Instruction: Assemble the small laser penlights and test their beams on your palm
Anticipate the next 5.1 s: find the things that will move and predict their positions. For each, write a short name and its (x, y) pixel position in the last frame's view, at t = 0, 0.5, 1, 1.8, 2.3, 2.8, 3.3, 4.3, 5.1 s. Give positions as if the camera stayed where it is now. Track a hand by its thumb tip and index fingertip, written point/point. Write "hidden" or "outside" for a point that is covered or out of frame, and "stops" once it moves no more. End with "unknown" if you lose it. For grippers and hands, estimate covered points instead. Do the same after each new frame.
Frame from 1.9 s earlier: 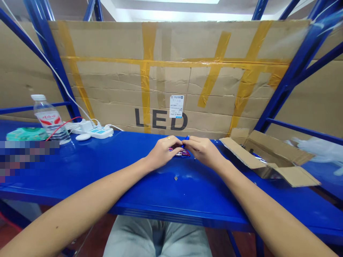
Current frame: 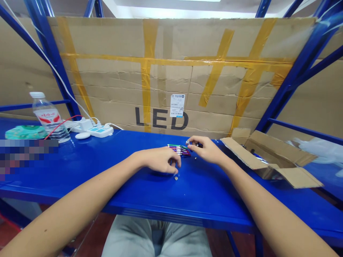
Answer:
blue laser penlight: (193, 143) (191, 149) (189, 150) (200, 142) (202, 143) (194, 148) (192, 149) (187, 148) (186, 146)
left hand: (177, 170)/(180, 169) (181, 162)/(183, 165) (181, 150)/(186, 151) (190, 161)/(192, 160) (196, 157)/(195, 159) (189, 150)/(187, 151) (189, 148)/(186, 150) (184, 152)/(187, 148) (187, 148)/(188, 151)
right hand: (188, 146)/(187, 146) (187, 150)/(185, 153) (183, 153)/(179, 153) (197, 144)/(193, 144) (199, 146)/(194, 146) (189, 152)/(186, 155) (188, 153)/(186, 156) (192, 147)/(192, 147) (188, 147)/(189, 146)

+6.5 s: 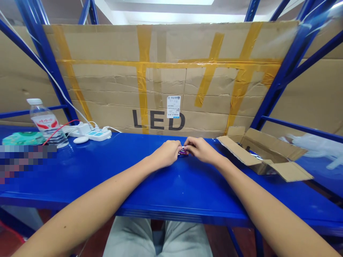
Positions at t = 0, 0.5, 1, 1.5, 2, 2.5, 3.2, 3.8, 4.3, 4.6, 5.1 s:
left hand: (181, 147)/(181, 152) (182, 148)/(182, 150) (183, 147)/(183, 148) (183, 146)/(185, 146) (183, 146)/(184, 148) (179, 144)/(181, 141) (183, 142)/(187, 139) (162, 123)/(177, 130) (163, 124)/(178, 130) (161, 123)/(178, 130) (159, 121)/(176, 127)

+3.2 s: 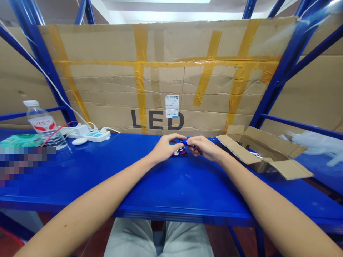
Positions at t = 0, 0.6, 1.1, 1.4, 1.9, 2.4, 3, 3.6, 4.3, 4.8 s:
left hand: (182, 142)/(187, 139) (161, 123)/(176, 129) (162, 123)/(177, 130) (160, 123)/(177, 129) (157, 121)/(175, 126) (160, 122)/(178, 126) (162, 123)/(180, 128) stops
right hand: (186, 144)/(192, 148) (187, 144)/(189, 146) (186, 146)/(183, 147) (185, 146)/(181, 147) (184, 146)/(181, 146) (183, 145)/(181, 146) (184, 146)/(181, 147) (184, 142)/(183, 146) (181, 144)/(182, 147) (182, 140)/(182, 144)

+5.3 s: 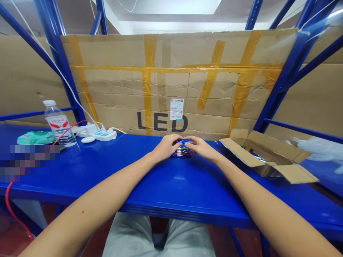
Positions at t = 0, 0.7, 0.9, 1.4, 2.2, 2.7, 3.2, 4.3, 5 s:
blue laser penlight: (183, 141) (180, 144) (179, 145) (178, 145) (176, 146) (176, 146) (176, 146) hidden hidden
blue laser penlight barrel: (176, 156) (176, 156) (176, 156) (176, 156) (176, 156) (176, 156) (176, 156) (180, 160) (183, 162)
left hand: (182, 143)/(184, 141) (176, 142)/(176, 143) (175, 144)/(176, 145) (173, 143)/(174, 146) (162, 144)/(160, 143) (162, 145)/(160, 144) (174, 149)/(174, 141) (176, 160)/(181, 145) (182, 166)/(178, 162)
right hand: (185, 144)/(183, 142) (185, 144)/(184, 146) (185, 145)/(183, 147) (183, 144)/(182, 147) (197, 149)/(194, 148) (196, 150)/(193, 148) (191, 149)/(190, 153) (188, 164)/(188, 164) (190, 163)/(190, 162)

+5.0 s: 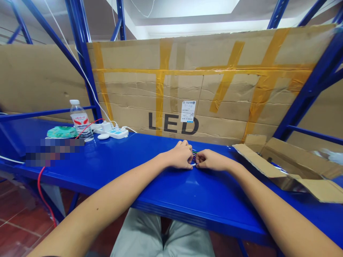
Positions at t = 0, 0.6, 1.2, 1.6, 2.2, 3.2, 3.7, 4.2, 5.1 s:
blue laser penlight barrel: (193, 165) (192, 159) (189, 158) (188, 160) (187, 159) (179, 167) (178, 168) (175, 171) (175, 171)
penlight end cap with clip: (197, 164) (198, 156) stops
left hand: (192, 169)/(187, 164) (193, 159)/(193, 159) (188, 161)/(192, 162) (187, 163)/(193, 165) (187, 162)/(192, 164) (183, 161)/(181, 161) (179, 161)/(179, 163) (178, 162)/(177, 162) (191, 162)/(192, 165)
right hand: (200, 166)/(200, 166) (198, 160)/(200, 161) (199, 157)/(201, 158) stops

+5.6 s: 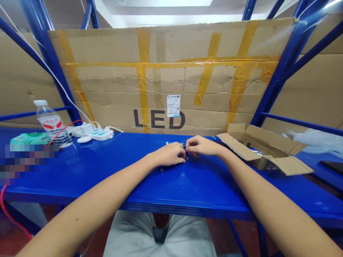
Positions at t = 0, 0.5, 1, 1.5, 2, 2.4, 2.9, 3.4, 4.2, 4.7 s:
penlight end cap with clip: (187, 150) (187, 150) (186, 151) (185, 152) (184, 153) (184, 152) (184, 146) (183, 143) (181, 142) (180, 144)
silver button battery: (184, 161) (183, 159) (182, 160) (179, 160) (177, 160) stops
left hand: (185, 161)/(184, 161) (182, 157)/(182, 161) (180, 158)/(183, 160) (180, 159)/(181, 161) (174, 159)/(176, 161) (174, 154)/(176, 157) (184, 154)/(184, 146) (184, 151)/(184, 141) (182, 143)/(181, 143) (179, 143)/(181, 142)
right hand: (187, 151)/(189, 153) (188, 151)/(190, 153) (188, 153)/(189, 154) (186, 154)/(187, 155) (185, 155)/(186, 156) (185, 155)/(186, 156) (183, 144)/(186, 147) (182, 142)/(185, 145) (181, 143)/(182, 144) (179, 145)/(182, 145)

